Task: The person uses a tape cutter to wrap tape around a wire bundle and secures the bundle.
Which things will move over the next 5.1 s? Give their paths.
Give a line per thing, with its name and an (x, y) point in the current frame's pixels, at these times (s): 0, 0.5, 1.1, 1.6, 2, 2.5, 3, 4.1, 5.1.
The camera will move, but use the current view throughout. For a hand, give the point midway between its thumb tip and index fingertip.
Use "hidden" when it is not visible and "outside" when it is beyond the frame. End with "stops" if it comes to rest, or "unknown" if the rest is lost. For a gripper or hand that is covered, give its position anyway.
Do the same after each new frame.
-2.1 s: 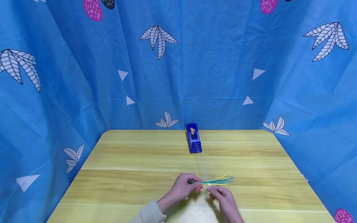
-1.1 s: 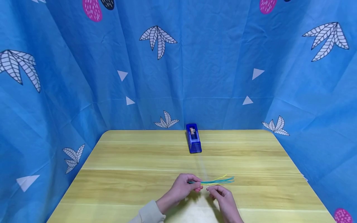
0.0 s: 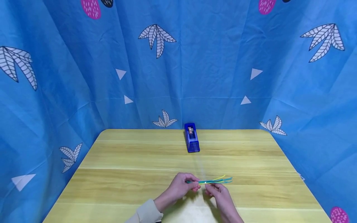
right hand: (206, 185) (205, 180) (205, 179) (205, 177) (205, 177) (205, 177) (206, 176) (217, 176) (215, 177)

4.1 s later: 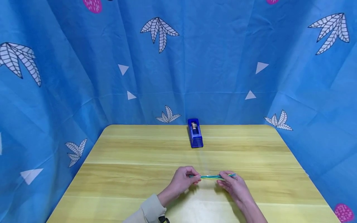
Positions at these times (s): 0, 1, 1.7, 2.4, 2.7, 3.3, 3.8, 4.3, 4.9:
left hand: (201, 177) (200, 174) (199, 174) (198, 173) stops

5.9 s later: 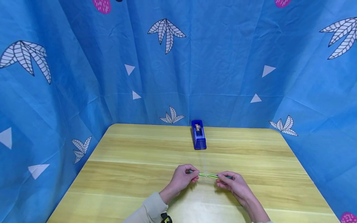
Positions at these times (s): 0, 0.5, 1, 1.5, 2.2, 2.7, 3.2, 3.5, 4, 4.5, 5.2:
right hand: (218, 175) (218, 175) (219, 171) (218, 175) (217, 173) (218, 172) (217, 172) (216, 170) (218, 167) (215, 170) (215, 169)

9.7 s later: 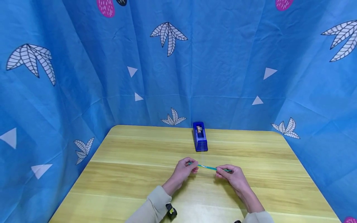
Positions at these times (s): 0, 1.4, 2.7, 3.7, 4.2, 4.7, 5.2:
right hand: (217, 168) (218, 167) (219, 165) (219, 163) stops

